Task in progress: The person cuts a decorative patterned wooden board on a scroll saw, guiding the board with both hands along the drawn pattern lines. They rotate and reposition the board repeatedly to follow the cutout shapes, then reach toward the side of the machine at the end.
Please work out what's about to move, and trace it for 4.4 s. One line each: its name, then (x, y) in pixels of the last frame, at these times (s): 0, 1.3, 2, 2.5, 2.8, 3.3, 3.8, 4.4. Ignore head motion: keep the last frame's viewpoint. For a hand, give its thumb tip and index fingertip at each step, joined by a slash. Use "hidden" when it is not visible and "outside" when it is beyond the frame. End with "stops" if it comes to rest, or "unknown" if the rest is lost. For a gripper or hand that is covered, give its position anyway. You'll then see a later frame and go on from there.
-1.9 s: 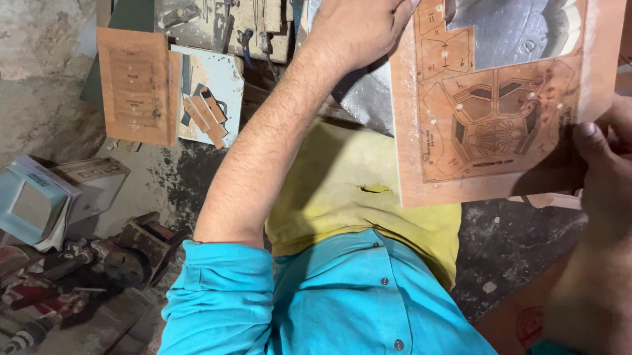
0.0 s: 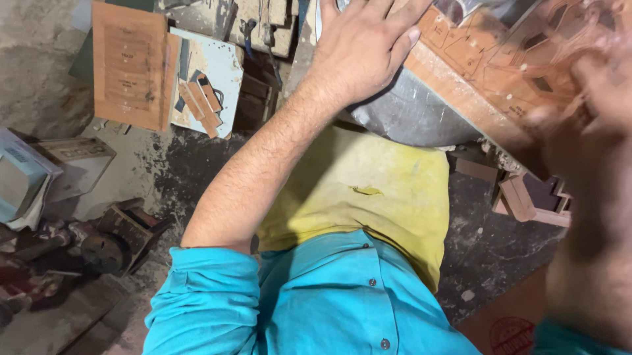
patterned wooden board with cutout: (528, 44) (528, 38) (528, 31) (526, 35) (523, 33) (515, 31) (492, 26) (459, 23)
left hand: (412, 33)/outside (412, 28)/outside (414, 23)/outside (414, 19)/outside (412, 21)/outside (410, 22)/outside (406, 26)/outside (400, 40)/outside
right hand: (497, 143)/(552, 80) (505, 132)/(567, 85) (504, 135)/(573, 79) (517, 126)/(566, 85) (426, 137)/(486, 92) (443, 125)/(503, 75) (460, 116)/(514, 62) (475, 84)/(535, 26)

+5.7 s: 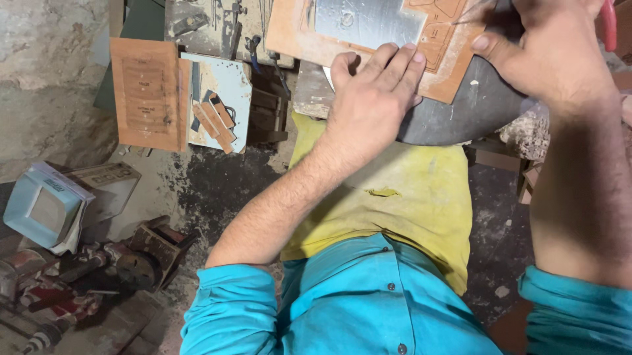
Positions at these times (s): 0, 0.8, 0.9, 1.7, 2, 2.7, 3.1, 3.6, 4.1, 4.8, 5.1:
patterned wooden board with cutout: (405, 25) (413, 22) (415, 23) (412, 21) (410, 21) (407, 22) (412, 19) (427, 21) (423, 27) (397, 47) (386, 45)
left hand: (417, 101)/(418, 54) (430, 106)/(428, 47) (429, 108)/(427, 48) (431, 103)/(425, 41) (431, 101)/(425, 39) (432, 96)/(427, 33) (432, 97)/(429, 33) (438, 92)/(433, 29) (439, 89)/(433, 30) unknown
right hand: (484, 47)/(502, 14) (504, 48)/(489, 37) (499, 50)/(490, 36) (501, 47)/(485, 39) (500, 40)/(484, 35) (498, 30)/(485, 29) (500, 33)/(489, 26) (511, 30)/(497, 11) (472, 58)/(479, 29) (479, 54)/(483, 23) (484, 51)/(476, 29)

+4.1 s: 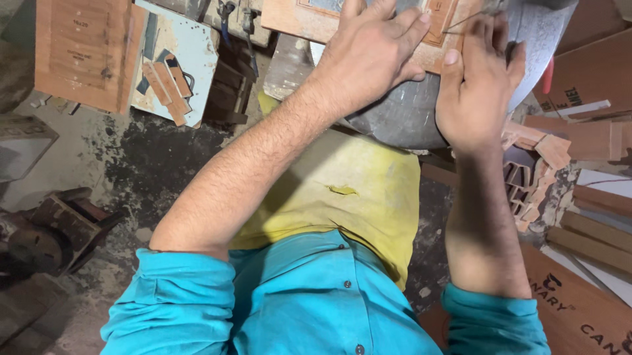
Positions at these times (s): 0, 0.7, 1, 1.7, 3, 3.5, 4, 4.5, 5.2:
patterned wooden board with cutout: (415, 12) (385, 28) (376, 22) (328, 4) (339, 78) (348, 91) (349, 84) (354, 86) (359, 82)
right hand: (455, 54)/(464, 27) (462, 50)/(469, 22) (468, 47)/(463, 25) (481, 40)/(472, 38) (477, 35)/(467, 38) (473, 25)/(464, 21) (472, 25)/(470, 18) (471, 25)/(474, 12) (476, 22)/(472, 14)

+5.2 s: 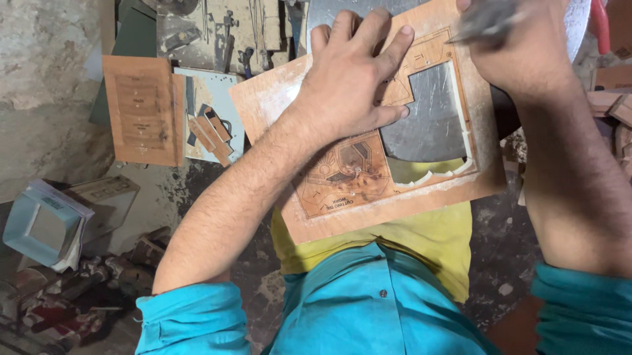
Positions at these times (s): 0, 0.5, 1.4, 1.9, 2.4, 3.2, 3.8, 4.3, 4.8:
patterned wooden board with cutout: (370, 113) (373, 112) (374, 108) (377, 111) (384, 112) (417, 108) (461, 111) (492, 103) (495, 99)
left hand: (398, 117)/(407, 27) (398, 110)/(404, 23) (400, 104)/(403, 16) (395, 112)/(398, 21) (399, 106)/(395, 17) (404, 99)/(388, 24) (424, 21)/outside (435, 23)/outside (434, 20)/outside
right hand: (484, 25)/(477, 19) (487, 20)/(480, 16) (455, 83)/(474, 30) (454, 83)/(464, 35) (457, 76)/(465, 29) (476, 57)/(467, 34) (485, 32)/(484, 21) (506, 13)/(488, 0) (535, 19)/outside

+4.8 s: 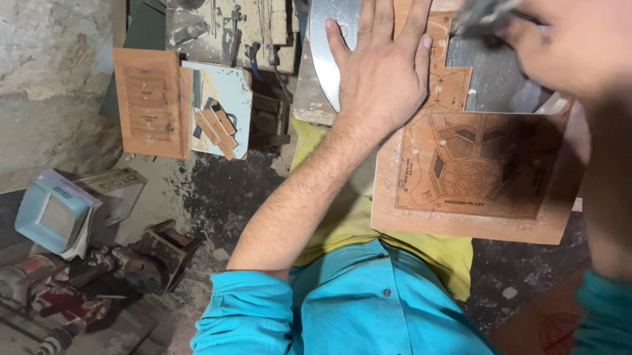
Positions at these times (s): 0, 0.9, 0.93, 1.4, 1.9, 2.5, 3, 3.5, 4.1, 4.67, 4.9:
patterned wooden board with cutout: (479, 113) (490, 113) (491, 112) (492, 112) (492, 115) (494, 117) (491, 118) (488, 118) (480, 117) (476, 115) (480, 120)
left hand: (423, 39)/outside (418, 38)/outside (420, 36)/outside (423, 34)/outside (424, 36)/(427, 3) (427, 39)/(433, 1) (425, 39)/outside (425, 37)/(429, 6) (415, 41)/outside stops
right hand: (519, 40)/outside (550, 163)/(592, 114) (548, 161)/(591, 111) (550, 164)/(594, 114) (547, 163)/(590, 119) (544, 175)/(587, 126) (539, 177)/(585, 130) (539, 173)/(581, 127) (552, 62)/(539, 60) (543, 21)/(537, 20) (570, 123)/(548, 113)

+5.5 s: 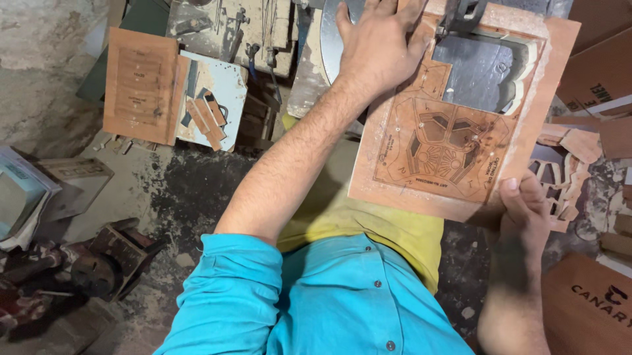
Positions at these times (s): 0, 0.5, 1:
left hand: (422, 38)/outside (371, 67)/(375, 48) (407, 100)/(421, 42)
right hand: (511, 184)/(501, 175) (529, 180)/(511, 171) (549, 189)/(524, 187)

